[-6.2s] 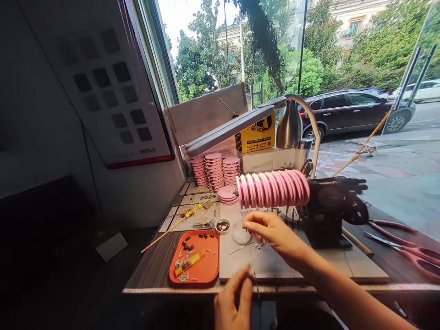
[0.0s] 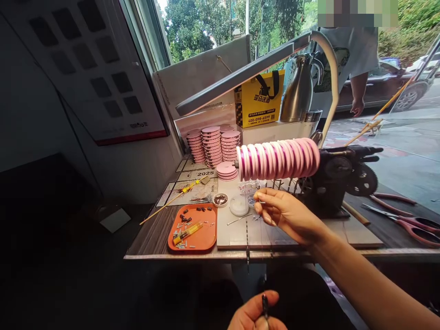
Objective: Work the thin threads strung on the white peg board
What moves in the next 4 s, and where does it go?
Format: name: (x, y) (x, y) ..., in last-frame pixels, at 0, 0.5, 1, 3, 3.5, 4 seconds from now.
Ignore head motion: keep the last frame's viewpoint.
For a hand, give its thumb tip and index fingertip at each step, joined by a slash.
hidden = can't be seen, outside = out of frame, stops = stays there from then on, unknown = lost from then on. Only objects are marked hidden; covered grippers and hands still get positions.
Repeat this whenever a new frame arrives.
thin thread with black beads: (265, 301) (265, 301) (253, 205) (258, 281) (259, 280) (255, 251)
right hand: (256, 194)/(256, 199) (258, 194)/(257, 200) (249, 195)/(252, 203) (250, 201)/(250, 210) stops

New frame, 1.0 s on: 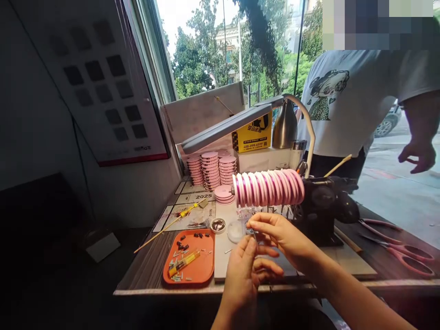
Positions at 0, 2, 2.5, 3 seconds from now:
thin thread with black beads: (252, 234) (259, 318) (260, 317) (256, 284)

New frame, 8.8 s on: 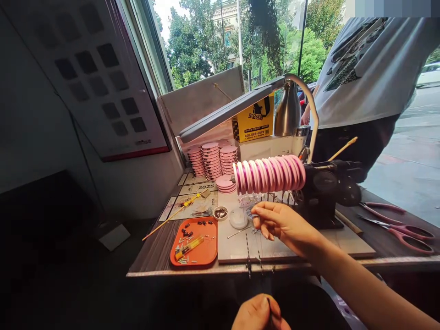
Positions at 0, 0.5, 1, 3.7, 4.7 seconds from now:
thin thread with black beads: (268, 301) (269, 303) (261, 224) (263, 260) (263, 261)
right hand: (253, 209)/(255, 215) (256, 207)/(255, 212) (252, 205)/(257, 210) (253, 209)/(258, 214) (258, 246)/(260, 251)

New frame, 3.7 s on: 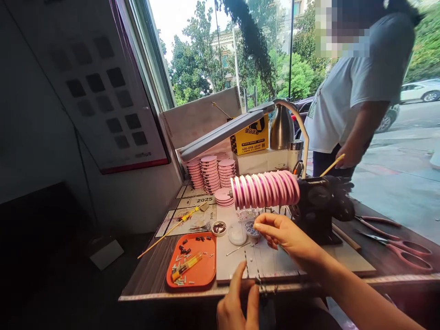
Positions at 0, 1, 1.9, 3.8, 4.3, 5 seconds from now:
thin thread with black beads: (265, 280) (265, 280) (264, 268) (273, 280) stops
thin thread with black beads: hidden hidden hidden (282, 315) (281, 316) (271, 231)
left hand: (262, 280)/(244, 263) (269, 282)/(272, 299) (264, 273)/(247, 253) (283, 309)/outside unknown
right hand: (253, 225)/(258, 229) (258, 264)/(261, 269) (256, 217)/(256, 221) (268, 230)/(271, 236) (269, 227)/(269, 234) (264, 220)/(268, 228)

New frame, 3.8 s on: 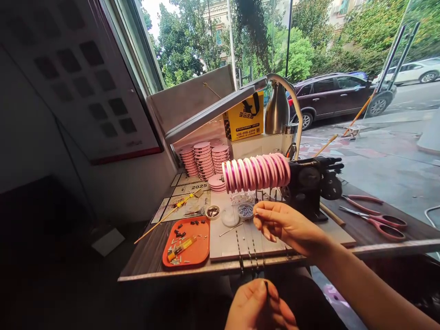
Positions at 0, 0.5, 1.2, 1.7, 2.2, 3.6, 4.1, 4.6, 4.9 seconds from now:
thin thread with black beads: (266, 286) (265, 287) (259, 213) (256, 214) (252, 227) (257, 270) (258, 273) (261, 268) (260, 262)
right hand: (255, 212)/(258, 218) (256, 209)/(257, 216) (252, 203)/(256, 211) (252, 206)/(255, 214) (247, 215)/(250, 226) (250, 211)/(252, 220) (251, 211)/(253, 219) (252, 234)/(260, 244) (259, 250)/(264, 263)

